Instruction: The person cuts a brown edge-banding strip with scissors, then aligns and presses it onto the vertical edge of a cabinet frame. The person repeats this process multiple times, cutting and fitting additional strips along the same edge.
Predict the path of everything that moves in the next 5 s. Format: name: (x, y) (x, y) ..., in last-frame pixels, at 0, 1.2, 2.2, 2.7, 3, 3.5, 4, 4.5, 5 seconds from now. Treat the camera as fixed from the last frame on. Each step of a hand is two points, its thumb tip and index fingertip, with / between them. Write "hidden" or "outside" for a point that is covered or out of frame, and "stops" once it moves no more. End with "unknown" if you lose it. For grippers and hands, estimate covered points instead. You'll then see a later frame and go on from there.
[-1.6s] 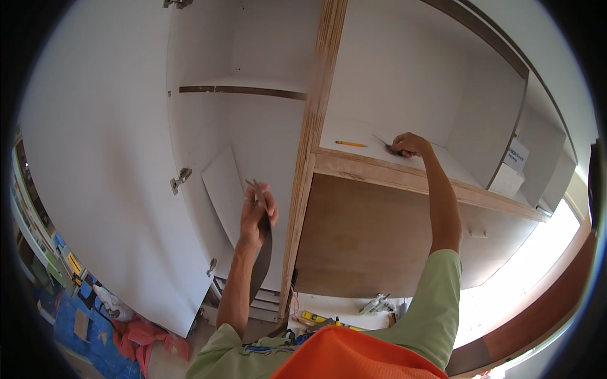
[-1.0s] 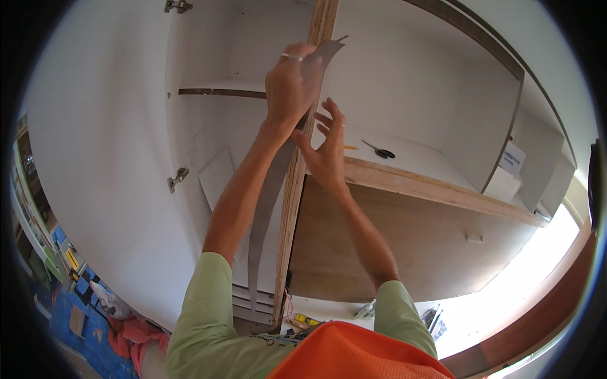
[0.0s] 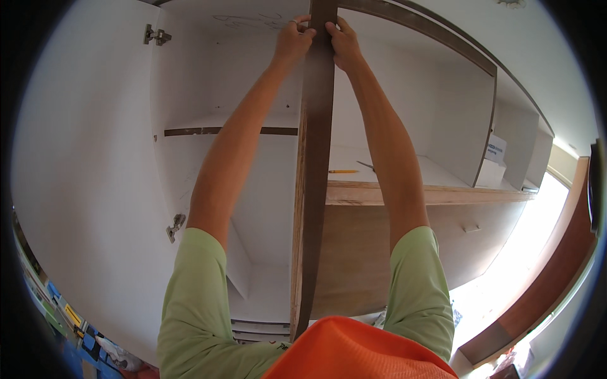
brown edge-banding strip: (317, 161) (308, 162) (310, 140) (308, 164) stops
left hand: (316, 31)/(311, 20) (310, 20)/(308, 5) (309, 24)/(308, 7) (307, 21)/(307, 5) (306, 22)/(307, 6) (310, 22)/(308, 3) (310, 23)/(310, 3) (309, 23)/(308, 2) (309, 17)/(303, 0)
right hand: (326, 23)/(324, 17) (514, 113)/(561, 93) (512, 142)/(541, 129) unknown

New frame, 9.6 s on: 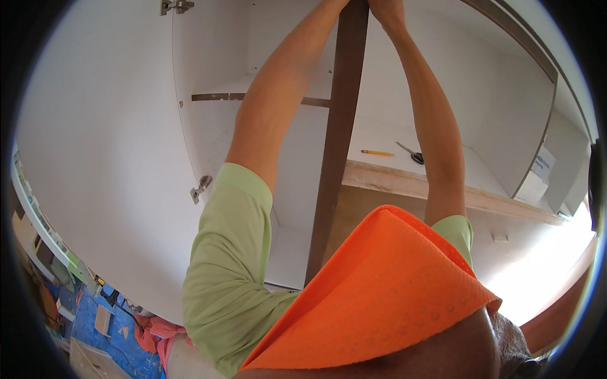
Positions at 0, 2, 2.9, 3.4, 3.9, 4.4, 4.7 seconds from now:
brown edge-banding strip: (340, 137) (307, 279) (317, 278) (320, 269) (297, 259) (283, 254) (264, 259)
left hand: outside (304, 277)/(302, 259) (312, 279)/(315, 262) (315, 268)/(321, 253) (323, 294)/(322, 282) (301, 260)/(307, 257) (279, 267)/(283, 262)

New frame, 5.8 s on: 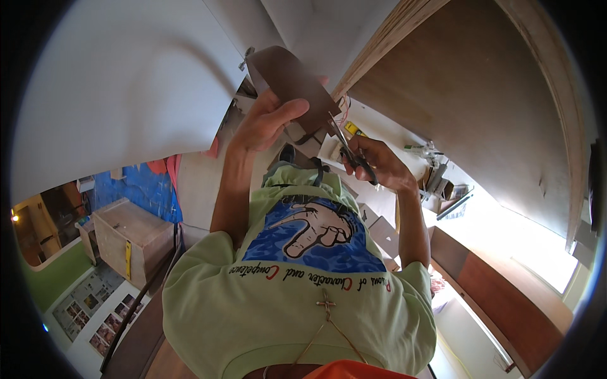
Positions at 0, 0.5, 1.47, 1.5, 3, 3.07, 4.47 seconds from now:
brown edge-banding strip: (283, 72) (288, 78) (299, 82) (299, 82) (300, 82) (299, 82) (318, 90)
black-handled scissors: (349, 152) (342, 155) (343, 165) (343, 165) (336, 163) (336, 163) (354, 162)
left hand: (301, 101)/(315, 80) (311, 117)/(322, 91) (321, 125)/(332, 97) (321, 125)/(332, 97) (310, 110)/(319, 93) (309, 110)/(319, 93) (315, 122)/(320, 120)
right hand: (349, 174)/(348, 160) (343, 180)/(346, 160) (340, 183)/(337, 170) (341, 183)/(338, 171) (327, 178)/(328, 163) (328, 178)/(328, 161) (360, 187)/(368, 169)

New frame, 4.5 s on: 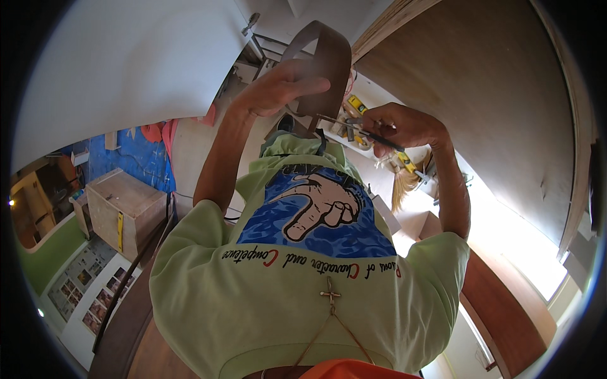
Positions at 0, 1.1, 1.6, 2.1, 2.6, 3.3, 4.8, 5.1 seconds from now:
brown edge-banding strip: (332, 52) (334, 51) (333, 50) (336, 51) (342, 53) (344, 55) (351, 62) (351, 63)
black-handled scissors: (365, 133) (364, 130) (363, 129) (365, 130) (364, 134) (364, 137) (359, 142) (359, 143)
left hand: (327, 85)/(331, 85) (329, 87)/(345, 79) (329, 86)/(341, 80) (330, 89)/(344, 80) (333, 91)/(343, 86) (337, 93)/(344, 90) (340, 101)/(348, 98) (341, 103)/(347, 101)

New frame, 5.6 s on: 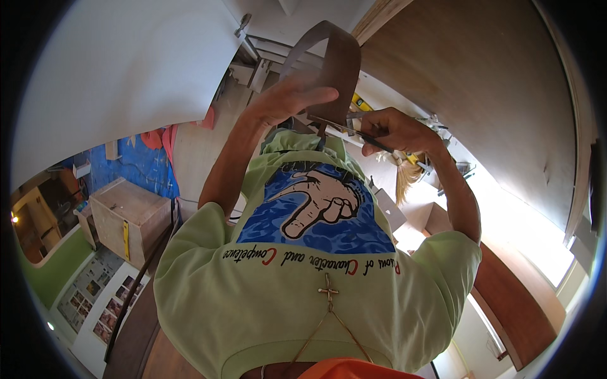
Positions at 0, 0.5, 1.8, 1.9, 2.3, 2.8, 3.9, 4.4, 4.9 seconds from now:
brown edge-banding strip: (342, 55) (328, 43) (308, 32) (303, 29) (317, 33) (320, 33) (319, 26) (306, 19) outside
black-handled scissors: (358, 134) (372, 127) (365, 115) (359, 126) (355, 117) (357, 115) (389, 81) (400, 81) hidden
left hand: (334, 96)/(341, 92) (330, 73)/(342, 63) (308, 51)/(321, 30) (305, 51)/(319, 30) (321, 60)/(334, 43) (332, 61)/(341, 46) (325, 49)/(337, 27) (310, 44)/(321, 18) (330, 3)/outside
right hand: (359, 154)/(373, 145) (377, 159)/(375, 133) (355, 132)/(360, 121) (359, 147)/(358, 136) (349, 138)/(356, 124) (353, 133)/(356, 122) (358, 85)/(379, 65) (385, 80)/(397, 68) unknown

